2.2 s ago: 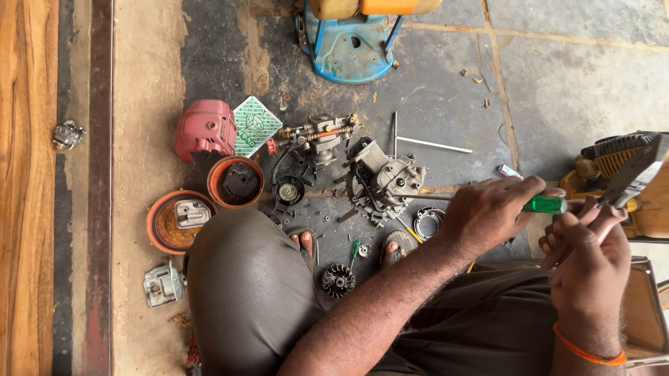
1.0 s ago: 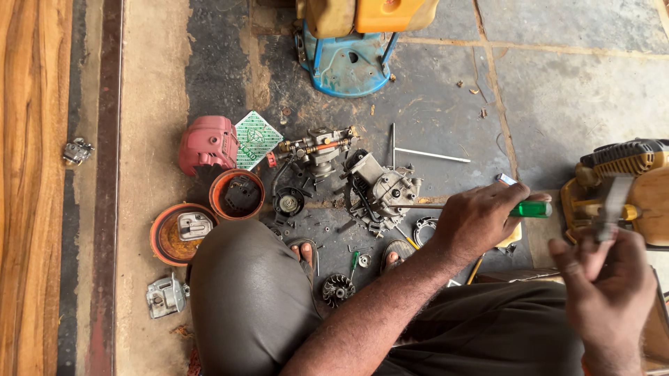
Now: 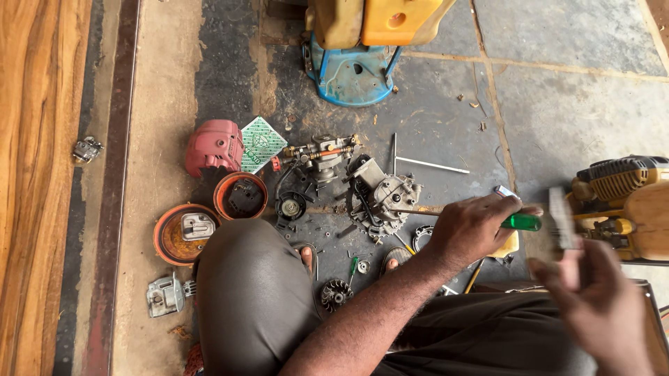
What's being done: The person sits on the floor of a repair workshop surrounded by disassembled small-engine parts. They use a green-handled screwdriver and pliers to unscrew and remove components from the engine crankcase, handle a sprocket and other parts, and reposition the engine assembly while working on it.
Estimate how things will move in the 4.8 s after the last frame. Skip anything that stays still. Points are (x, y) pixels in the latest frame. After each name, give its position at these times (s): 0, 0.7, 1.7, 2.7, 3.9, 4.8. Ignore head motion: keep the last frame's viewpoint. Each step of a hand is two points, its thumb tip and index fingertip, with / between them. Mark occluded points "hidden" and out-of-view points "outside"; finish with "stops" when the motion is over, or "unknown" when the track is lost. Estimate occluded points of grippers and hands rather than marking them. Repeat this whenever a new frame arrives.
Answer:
green-handled screwdriver: (470, 217) (472, 215) (517, 153) (537, 148) (570, 182) (577, 191)
pink-handled pliers: (567, 242) (614, 307) (557, 166) (567, 155) (599, 190) (608, 196)
grey metal engine crankcase: (384, 198) (384, 198) (384, 198) (355, 159) (423, 218) (414, 213)
left hand: (518, 225)/(516, 207) (531, 220)/(527, 205) (334, 128)/(335, 140) (358, 161)/(326, 158) (447, 244)/(383, 205) (422, 245)/(385, 205)
right hand: (545, 267)/(564, 252) (565, 285)/(586, 287) (534, 190)/(526, 187) (555, 162)/(541, 165) (586, 188)/(571, 195) (594, 196)/(583, 205)

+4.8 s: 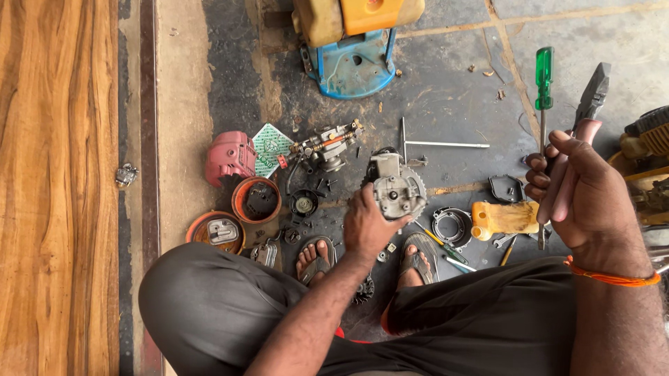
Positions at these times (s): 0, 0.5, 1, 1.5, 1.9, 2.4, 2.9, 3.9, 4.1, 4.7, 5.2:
green-handled screwdriver: (542, 138) (534, 141) (511, 152) (399, 146) (460, 173) (355, 153) (351, 183) (306, 180) (350, 153) (418, 169) (410, 167)
pink-handled pliers: (577, 138) (567, 140) (539, 151) (449, 171) (562, 162) (504, 158) (433, 182) (428, 178) (459, 154) (492, 152) (473, 153)
grey metal engine crankcase: (393, 188) (394, 184) (392, 183) (369, 174) (369, 174) (369, 174) (373, 176) (355, 167) stops
left hand: (410, 221)/(369, 185) (403, 223)/(377, 167) (413, 217)/(374, 170) (413, 118)/(427, 130) (487, 169)/(478, 157) (367, 139)/(369, 146) (360, 158)/(362, 179) (318, 144)/(315, 158) (363, 134)/(358, 132) (458, 165)/(446, 149) (450, 147)/(439, 151)
right hand: (560, 140)/(552, 152) (552, 138)/(545, 151) (525, 151)/(515, 159) (449, 201)/(438, 175) (533, 172)/(532, 157) (484, 163)/(481, 168) (419, 170)/(414, 172) (410, 171)/(412, 174) (439, 156)/(438, 156) (449, 165)/(457, 152) (434, 161)/(443, 149)

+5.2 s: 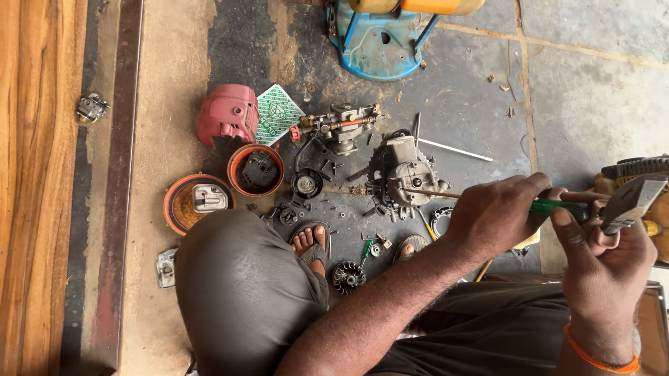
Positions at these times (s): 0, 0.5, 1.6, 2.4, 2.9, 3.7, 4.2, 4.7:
green-handled screwdriver: (500, 202) (500, 203) (481, 209) (476, 208) (478, 227) (465, 227) (466, 228) (472, 234)
pink-handled pliers: (614, 219) (613, 220) (532, 253) (549, 257) (536, 291) (541, 283) (535, 283) (551, 291)
left hand: (561, 197)/(539, 194) (562, 201)/(541, 194) (521, 205)/(507, 204) (509, 203)/(498, 201) (493, 234)/(508, 218) (522, 241)/(504, 226) (521, 250)/(505, 229) (525, 246)/(514, 233)
right hand: (557, 213)/(568, 202) (555, 215)/(568, 205) (527, 244)/(513, 239) (522, 270)/(529, 261) (520, 287)/(539, 276) (502, 279)/(531, 286) (499, 288)/(530, 290) (551, 312)/(581, 311)

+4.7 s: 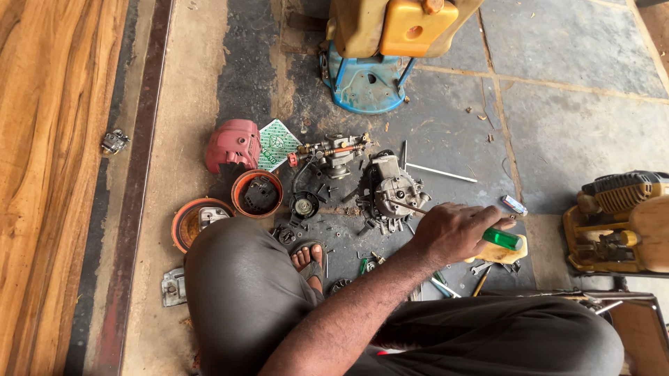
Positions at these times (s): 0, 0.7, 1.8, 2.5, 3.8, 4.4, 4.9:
green-handled screwdriver: (460, 223) (458, 203) (351, 231) (371, 246) (379, 213) (485, 242) (475, 235)
pink-handled pliers: (539, 277) (561, 290) (521, 267) (517, 264) (490, 248) (599, 269) (573, 250)
left hand: (507, 230)/(496, 218) (487, 198)/(482, 185) (355, 192)/(354, 203) (363, 208)/(370, 214) (397, 193)/(368, 192) (531, 246)/(528, 239) (528, 238)/(516, 226)
right hand: (544, 299)/(571, 296) (511, 306)/(533, 307) (511, 260)/(502, 265) (509, 259)/(499, 262) (471, 255)/(470, 254) (546, 265)/(549, 263) (524, 248)/(535, 243)

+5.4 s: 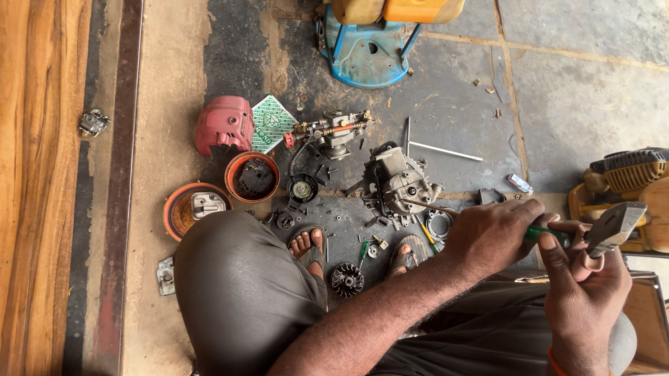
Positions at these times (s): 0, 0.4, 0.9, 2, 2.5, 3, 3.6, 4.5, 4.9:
green-handled screwdriver: (489, 222) (491, 223) (490, 220) (484, 220) (482, 220) (484, 224) (490, 225) (357, 161) (358, 209)
pink-handled pliers: (599, 243) (602, 244) (601, 245) (588, 271) (573, 263) (588, 281) (604, 300) (580, 249) (465, 228)
left hand: (552, 226)/(534, 212) (554, 228)/(537, 209) (553, 231)/(537, 210) (546, 230)/(529, 210) (536, 232)/(523, 218) (536, 242)/(521, 222) (556, 240)/(538, 221) (381, 146)/(378, 142) (368, 175)/(365, 188)
right hand: (544, 238)/(557, 231) (546, 237)/(558, 231) (546, 236)/(559, 228) (559, 297)/(598, 286) (543, 290)/(585, 274) (571, 307)/(604, 292) (547, 324)/(576, 322) (549, 256)/(543, 257) (455, 220)/(447, 222)

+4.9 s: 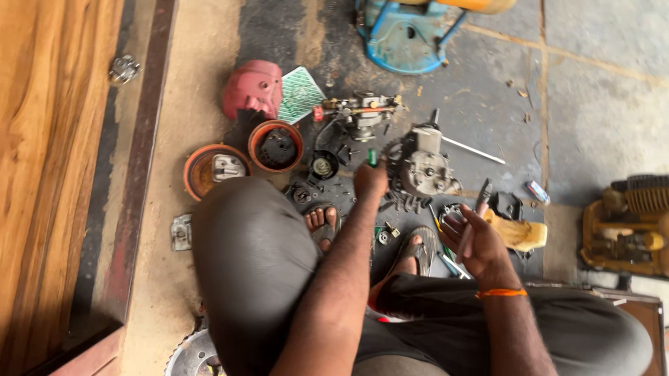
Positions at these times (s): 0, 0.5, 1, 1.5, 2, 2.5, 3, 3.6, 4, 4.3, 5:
green-handled screwdriver: (372, 186) (378, 185) (349, 182) (343, 180) (342, 180) (391, 159) (424, 144) (446, 153) (437, 151) (439, 151) (427, 156)
pink-handled pliers: (476, 217) (480, 202) (477, 201) (494, 188) (501, 200) (487, 180) (518, 200) hidden hidden hidden (515, 215)
grey metal engine crankcase: (421, 165) (420, 170) (423, 168) (426, 161) (434, 167) (441, 164) (477, 190) (473, 225) (470, 226) (467, 224) (487, 209)
left hand: (387, 154)/(382, 167) (398, 180)/(383, 187) (344, 168)/(340, 176) (343, 156)/(341, 163) (353, 151)/(350, 157) (429, 135)/(416, 142) (491, 141)/(454, 145) (529, 159)/(489, 151) (516, 151)/(479, 149) (520, 151)/(481, 149) (485, 167)/(471, 159)
right hand: (467, 208)/(457, 210) (468, 193)/(460, 197) (471, 191)/(464, 197) (483, 182)/(480, 185) (491, 194)/(485, 194) (467, 181)/(466, 182) (511, 196)/(496, 192) (486, 220)/(470, 217) (473, 229)/(457, 224) (484, 216)/(458, 216) (519, 211)/(490, 207)

